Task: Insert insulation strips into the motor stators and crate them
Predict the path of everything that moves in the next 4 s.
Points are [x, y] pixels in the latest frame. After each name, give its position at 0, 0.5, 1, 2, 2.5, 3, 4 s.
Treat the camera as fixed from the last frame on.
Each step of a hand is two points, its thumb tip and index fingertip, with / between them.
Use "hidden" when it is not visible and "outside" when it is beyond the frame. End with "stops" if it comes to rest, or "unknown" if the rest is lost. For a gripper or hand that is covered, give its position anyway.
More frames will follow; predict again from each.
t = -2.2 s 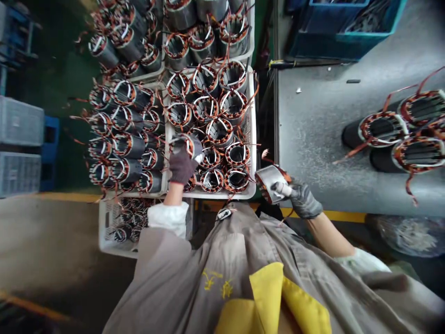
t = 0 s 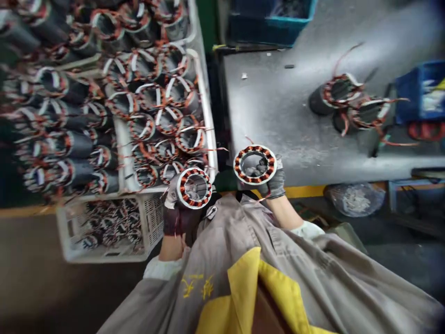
copper-wound motor stator: [255, 165] [157, 178] [158, 151] stops
copper-wound motor stator: [337, 96] [337, 96] [337, 96] [277, 150] [248, 170] [188, 211] [138, 183]
copper-wound motor stator: [362, 116] [362, 116] [362, 116] [335, 117] [308, 148] [242, 174] [171, 173]
right hand: [262, 151]/[245, 153] [157, 184]/[170, 180] [181, 174]/[178, 168] [333, 113]/[339, 109] [337, 135]/[318, 142] [252, 165]/[240, 168] [168, 192]/[162, 184]

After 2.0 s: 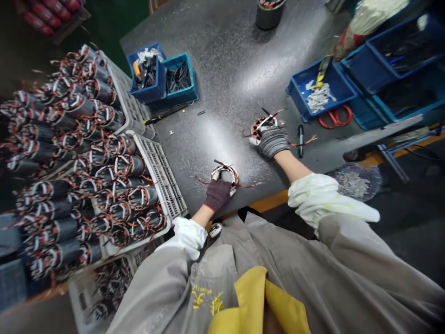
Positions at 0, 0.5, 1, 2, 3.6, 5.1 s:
copper-wound motor stator: [224, 180] [198, 210] [156, 264] [122, 244] hidden hidden
copper-wound motor stator: [266, 133] [257, 165] [200, 212] [150, 225] hidden hidden
left hand: [236, 192]/[233, 191] [182, 209]/[189, 202] [136, 274]/[147, 261] [119, 261]/[116, 256] [223, 151]/[219, 144] unknown
right hand: [249, 138]/[256, 132] [255, 158]/[249, 165] [179, 215]/[180, 216] [144, 247]/[140, 240] [280, 25]/[281, 22] [273, 159]/[269, 152]

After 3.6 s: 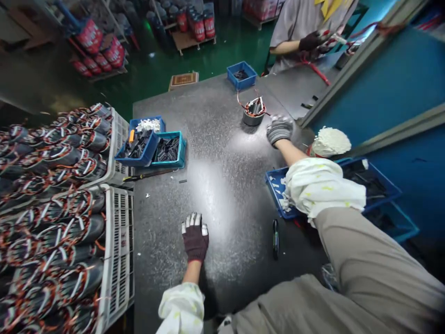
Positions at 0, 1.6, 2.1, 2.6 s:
copper-wound motor stator: [254, 112] hidden [234, 230] [242, 228]
right hand: [261, 132]/[263, 129] [248, 258]/[246, 245] [223, 222]/[226, 229] [238, 269]/[244, 266]

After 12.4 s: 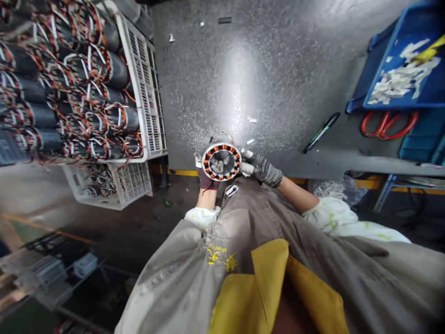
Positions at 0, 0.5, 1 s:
right hand: [234, 169]/[227, 155] [229, 163]/[223, 146] [218, 155]/[222, 141]

